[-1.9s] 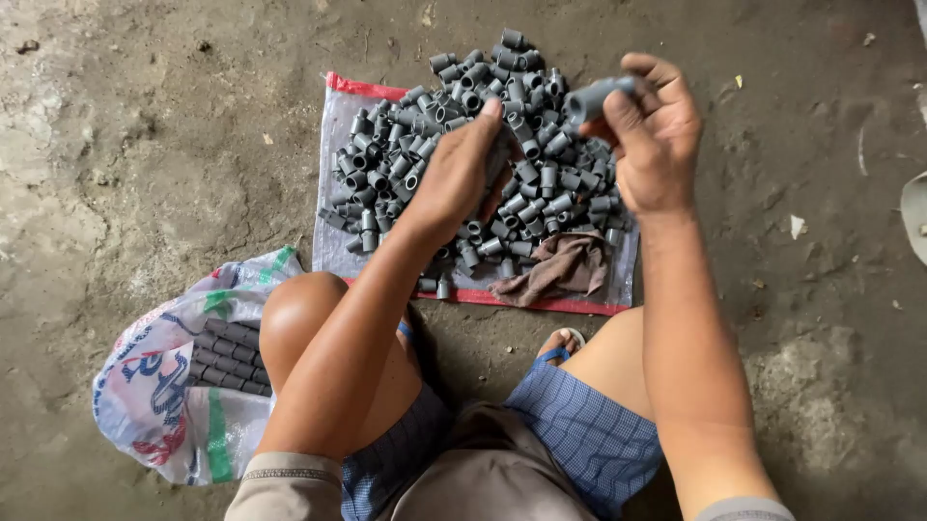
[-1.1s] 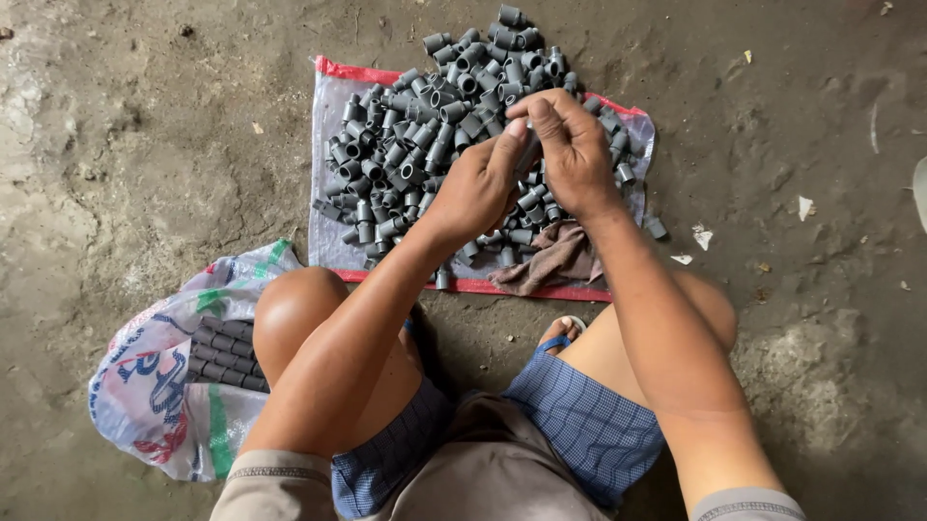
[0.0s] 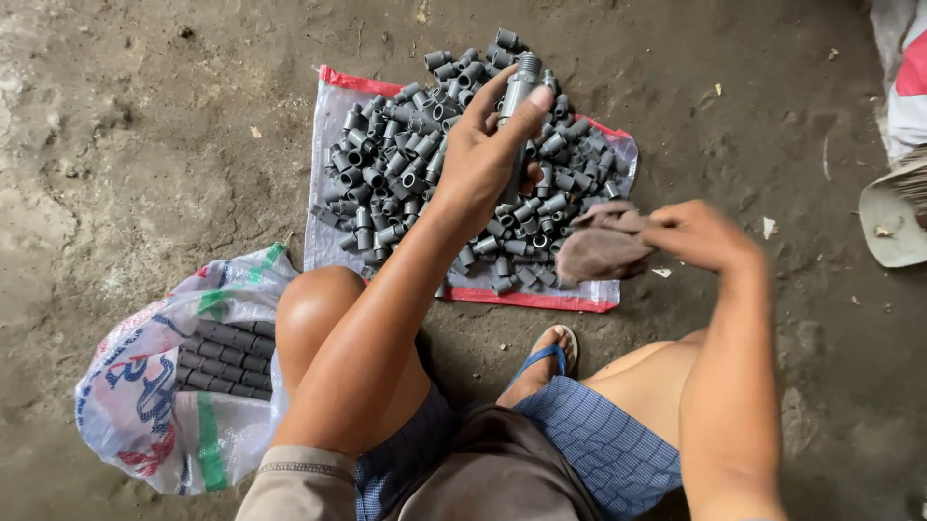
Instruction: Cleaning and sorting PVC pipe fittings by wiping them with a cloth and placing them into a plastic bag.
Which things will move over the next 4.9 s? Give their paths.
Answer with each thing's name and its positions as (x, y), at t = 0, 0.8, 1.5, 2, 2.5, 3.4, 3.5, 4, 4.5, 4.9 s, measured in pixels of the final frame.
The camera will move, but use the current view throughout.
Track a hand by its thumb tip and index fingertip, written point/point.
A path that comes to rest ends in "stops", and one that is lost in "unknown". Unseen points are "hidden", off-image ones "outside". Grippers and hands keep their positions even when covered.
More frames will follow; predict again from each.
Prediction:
brown cloth rag: (604, 246) (584, 162) (590, 165) (582, 171) (580, 184) (589, 273) stops
stack of gray PVC fittings: (517, 123) (542, 122) (544, 127) (539, 137) (525, 146) (461, 153) (452, 150) (461, 106) (489, 130) (510, 133)
gray PVC fitting: hidden hidden hidden hidden hidden (504, 206) (503, 204) (527, 148) (543, 152) (570, 159)
left hand: (542, 97)/(526, 64) (532, 97)/(532, 133) (523, 108)/(531, 78) (529, 104)/(529, 89) (499, 87)/(508, 79) (439, 80)/(471, 102) (431, 74)/(461, 103) (500, 87)/(480, 104) (529, 117)/(507, 129) (547, 127)/(529, 132)
right hand: (647, 232)/(657, 246) (554, 169)/(583, 196) (558, 162)/(575, 169) (545, 172)/(572, 194) (634, 126)/(629, 175) (504, 216)/(508, 189) (501, 211)/(506, 191) (518, 156)/(528, 136) (535, 171)/(541, 127) (578, 170)/(601, 127)

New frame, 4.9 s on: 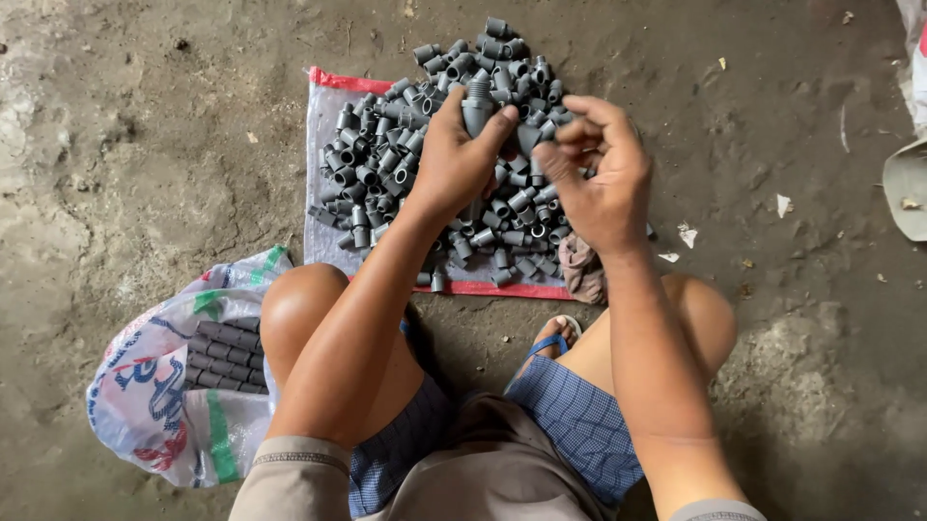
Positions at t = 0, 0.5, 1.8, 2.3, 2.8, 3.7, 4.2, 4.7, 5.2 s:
stack of gray PVC fittings: (478, 119) (523, 144) (454, 124) (429, 115) (450, 118) (527, 161) (510, 147) (511, 159) (510, 141)
gray PVC fitting: (535, 140) (576, 124) hidden hidden hidden hidden hidden hidden hidden
gray PVC fitting: hidden hidden (520, 200) (495, 191) (511, 125) (573, 155) (610, 124) (563, 140) (547, 152)
left hand: (514, 111)/(498, 117) (557, 157)/(534, 124) (433, 69)/(484, 108) (405, 58)/(466, 95) (449, 67)/(464, 113) (538, 125)/(554, 152) (512, 97)/(535, 130) (522, 113)/(541, 143) (518, 103)/(533, 133)
right hand: (541, 152)/(566, 106) (584, 127)/(599, 102) (521, 201)/(517, 180) (504, 200)/(497, 184) (524, 113)/(520, 104) (571, 144)/(585, 139) (623, 118)/(643, 117) (570, 152)/(585, 147) (548, 169)/(561, 132)

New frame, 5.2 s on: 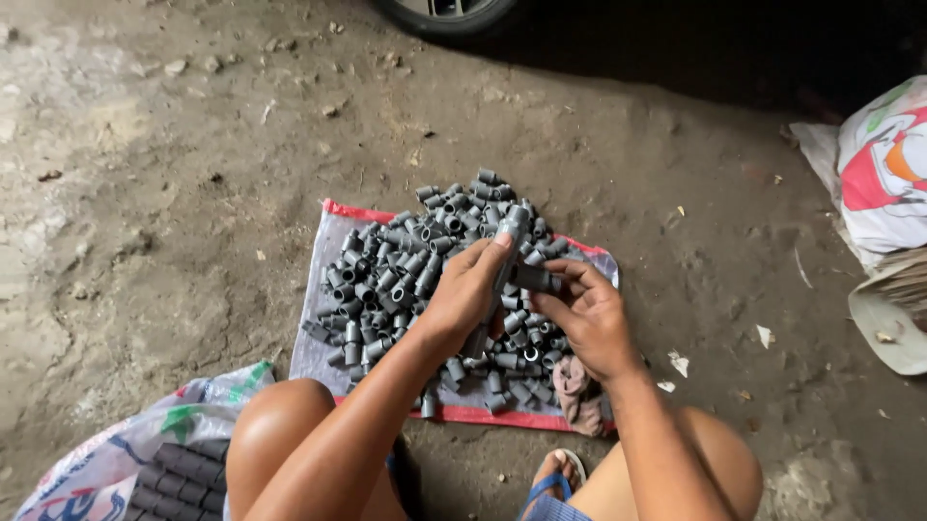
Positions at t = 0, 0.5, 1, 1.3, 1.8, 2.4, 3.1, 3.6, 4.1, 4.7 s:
brown cloth rag: (579, 394) (579, 394) (579, 394) (579, 394) (572, 400) (600, 321) (558, 290) (534, 353) (538, 364) (546, 357)
stack of gray PVC fittings: (503, 268) (501, 259) (506, 276) (506, 279) (460, 267) (533, 262) (508, 268) (502, 272) (489, 236) (530, 278)
gray PVC fitting: (536, 279) (543, 277) (544, 287) (540, 288) (495, 248) (563, 270) (539, 255) (535, 251) hidden hidden
left hand: (509, 235)/(523, 262) (509, 238)/(515, 260) (525, 281)/(514, 286) (535, 296)/(521, 300) (497, 266)/(489, 275) (565, 287)/(553, 287) (539, 275)/(532, 282) (536, 261)/(529, 274) (525, 256)/(512, 258) (546, 307)/(534, 284)
right hand: (538, 294)/(549, 262) (537, 291)/(539, 265) (533, 308)/(541, 262) (539, 313)/(540, 254) (567, 378)/(566, 371) (661, 326)/(652, 302) (544, 305)/(554, 271) (534, 301)/(527, 298) (551, 300)/(541, 306) (579, 282)/(577, 287)

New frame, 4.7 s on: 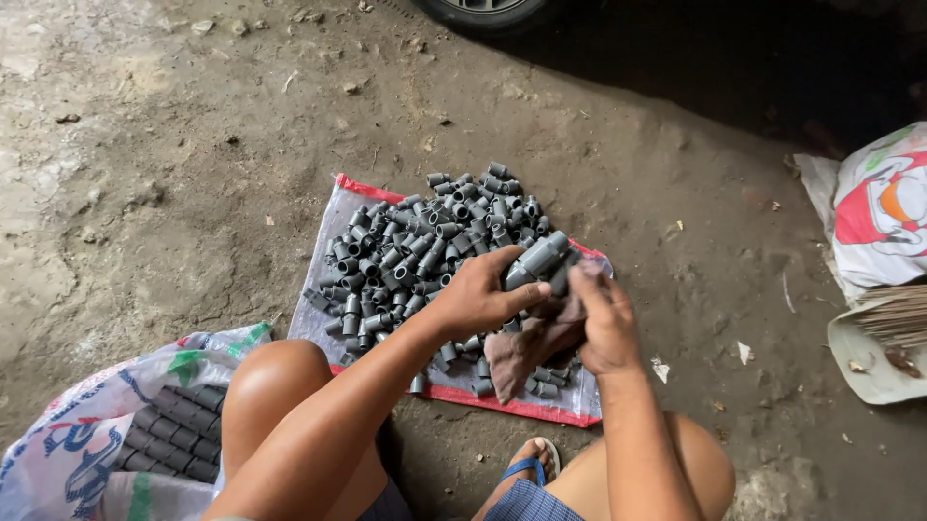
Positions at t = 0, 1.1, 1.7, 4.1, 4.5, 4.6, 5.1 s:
brown cloth rag: (539, 340) (551, 322) (599, 308) hidden (601, 344) (603, 346) (595, 346)
stack of gray PVC fittings: (535, 262) (360, 175) (144, 481) (177, 451) (182, 445) (185, 445) (171, 454)
left hand: (547, 289)/(537, 269) (311, 178)/(381, 181) (133, 461)/(148, 444) (232, 481)/(227, 469) (244, 469)/(232, 460) (247, 465)/(224, 451) (251, 454)/(212, 444)
right hand: (579, 272)/(576, 277) (591, 264)/(583, 251) (644, 234)/(633, 224) unknown

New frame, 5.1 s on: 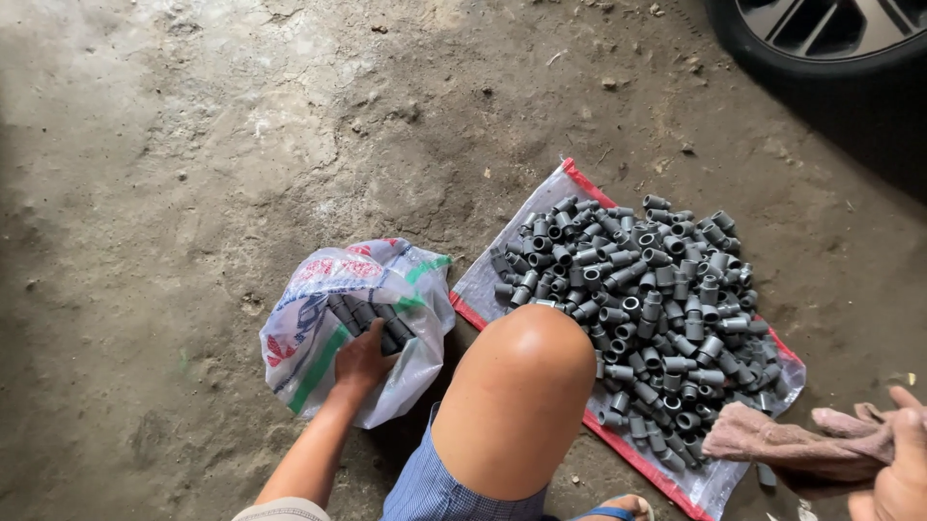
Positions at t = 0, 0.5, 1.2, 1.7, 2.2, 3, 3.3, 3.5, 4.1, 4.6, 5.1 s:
brown cloth rag: (800, 444) (803, 448) (801, 438) (804, 437) (796, 396) (882, 358) (871, 343) (817, 346) (800, 362) (800, 363) (792, 361)
gray PVC fitting: hidden hidden hidden hidden (633, 267) (803, 339) (823, 339) (788, 326) (797, 278) (783, 309) (690, 262)
left hand: (408, 353)/(383, 328) (410, 363)/(400, 321) (413, 347)/(394, 332) (472, 281)/(469, 279) (618, 306)/(621, 290) (828, 330)/(819, 329) (847, 347)/(837, 339) (815, 336)/(804, 324) (809, 256)/(794, 260) (802, 302)/(795, 294) (705, 273)/(705, 265)
right hand: (910, 411)/(895, 388) (912, 413)/(898, 393) (899, 407)/(895, 388) (893, 410)/(835, 388) (855, 386)/(829, 411) (847, 368)/(836, 372) (839, 344)/(830, 343) (797, 351)/(792, 372) (881, 332)/(837, 326) (788, 322)/(794, 333) (853, 343)/(827, 344)

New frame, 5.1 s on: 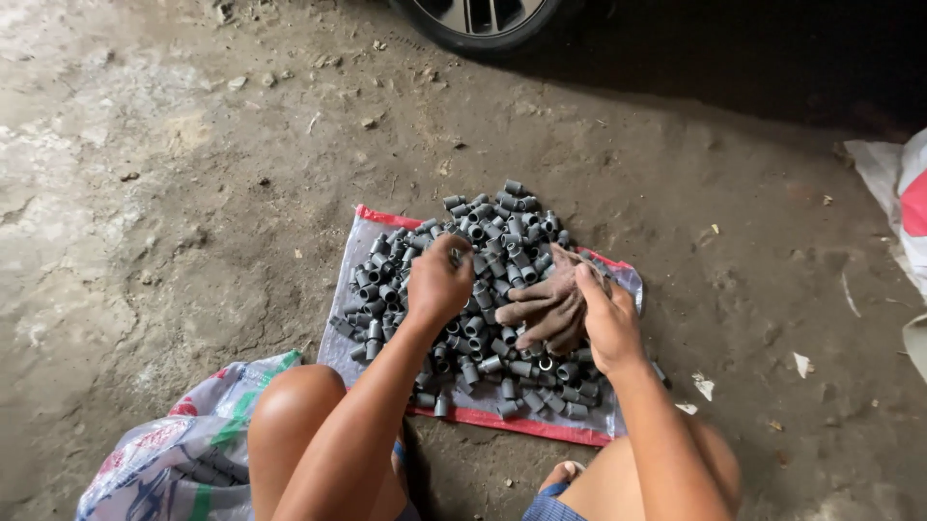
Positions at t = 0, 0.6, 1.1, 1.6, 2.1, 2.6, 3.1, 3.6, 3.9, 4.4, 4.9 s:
brown cloth rag: (550, 304) (585, 317) (559, 287) (517, 327) (538, 329) (564, 348) (548, 381) (571, 334) (560, 363) (550, 353) (594, 360)
gray PVC fitting: hidden (468, 322) (542, 344) (531, 354) (538, 360) (518, 338) (504, 336) (519, 340) (534, 362) (526, 379) hidden
left hand: (470, 261)/(471, 252) (477, 334)/(462, 326) (538, 314)/(544, 317) (536, 343)/(532, 364) (563, 364)/(531, 341) (525, 338)/(531, 336) (509, 331)/(515, 328) (536, 358)/(524, 340) (558, 378)/(535, 349) (549, 385)/(538, 335) (458, 335)/(453, 346)
right hand: (578, 266)/(567, 275) (605, 285)/(596, 289) (557, 306)/(546, 314) (538, 316)/(552, 333) (536, 322)/(558, 351) (569, 311)/(559, 356) (524, 362)/(525, 405) (547, 338)/(560, 342) (535, 343)/(540, 351) (531, 374)/(539, 372) (606, 324)/(612, 339)

